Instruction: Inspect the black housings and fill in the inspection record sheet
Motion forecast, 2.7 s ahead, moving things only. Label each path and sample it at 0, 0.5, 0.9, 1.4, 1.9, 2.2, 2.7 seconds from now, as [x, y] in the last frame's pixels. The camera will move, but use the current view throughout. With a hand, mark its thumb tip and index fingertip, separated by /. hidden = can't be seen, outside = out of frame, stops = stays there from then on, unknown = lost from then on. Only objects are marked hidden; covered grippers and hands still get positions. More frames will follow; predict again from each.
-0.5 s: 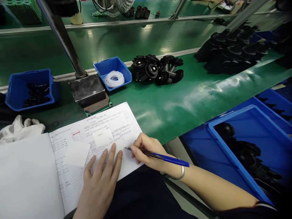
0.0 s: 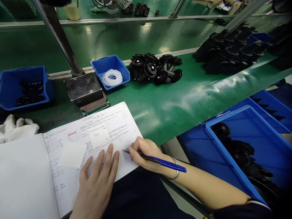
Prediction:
blue pen: [155, 160] [154, 159] [155, 160] [152, 159] [150, 161] [130, 175] [138, 195]
white paper note with handwriting: [99, 136] [99, 136] [99, 136] [99, 136] [99, 136] [99, 136] [114, 145]
left hand: [109, 171]/[119, 153] [110, 172]/[119, 153] [110, 172]/[119, 153] [110, 172]/[119, 154] [107, 178]/[117, 157] [103, 193]/[106, 169] outside
right hand: [129, 150]/[137, 153] [130, 150]/[139, 153] [130, 150]/[139, 153] [129, 150]/[137, 153] [127, 149]/[127, 150] [113, 162]/[111, 165] [111, 190]/[123, 177]

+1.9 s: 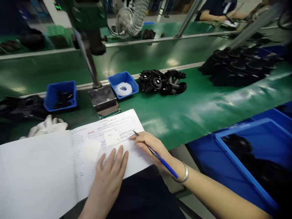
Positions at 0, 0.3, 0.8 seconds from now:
blue pen: [156, 155] [139, 165] [146, 176]
white paper note with handwriting: [112, 137] [112, 137] [125, 144]
left hand: [119, 170]/[128, 153] [117, 179]/[119, 161] outside/[98, 207]
right hand: [137, 144]/[137, 146] [125, 154]/[125, 156] [125, 170]/[134, 162]

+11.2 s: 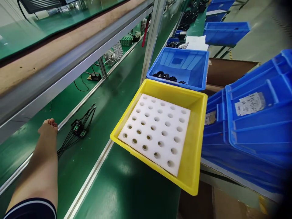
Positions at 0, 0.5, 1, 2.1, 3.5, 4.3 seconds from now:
left hand: [51, 114]/[54, 115] [125, 174]/[123, 173] unknown

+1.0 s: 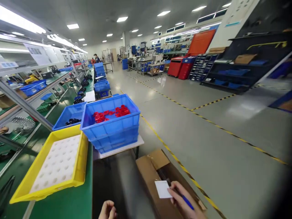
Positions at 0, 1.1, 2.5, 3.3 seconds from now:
blue pen: [185, 199] [257, 161] hidden [131, 83]
white paper note with handwriting: [163, 189] [217, 159] [177, 114] [136, 104]
left hand: [127, 199]/[127, 200] [224, 160]/[216, 164] [180, 112]/[179, 118] [138, 102]/[135, 106]
right hand: [169, 187]/[173, 192] [241, 156]/[244, 159] unknown

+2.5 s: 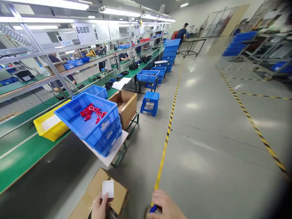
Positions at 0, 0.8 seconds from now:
white paper note with handwriting: [108, 189] [66, 124]
left hand: [109, 193]/[107, 195] [69, 123]/[69, 125]

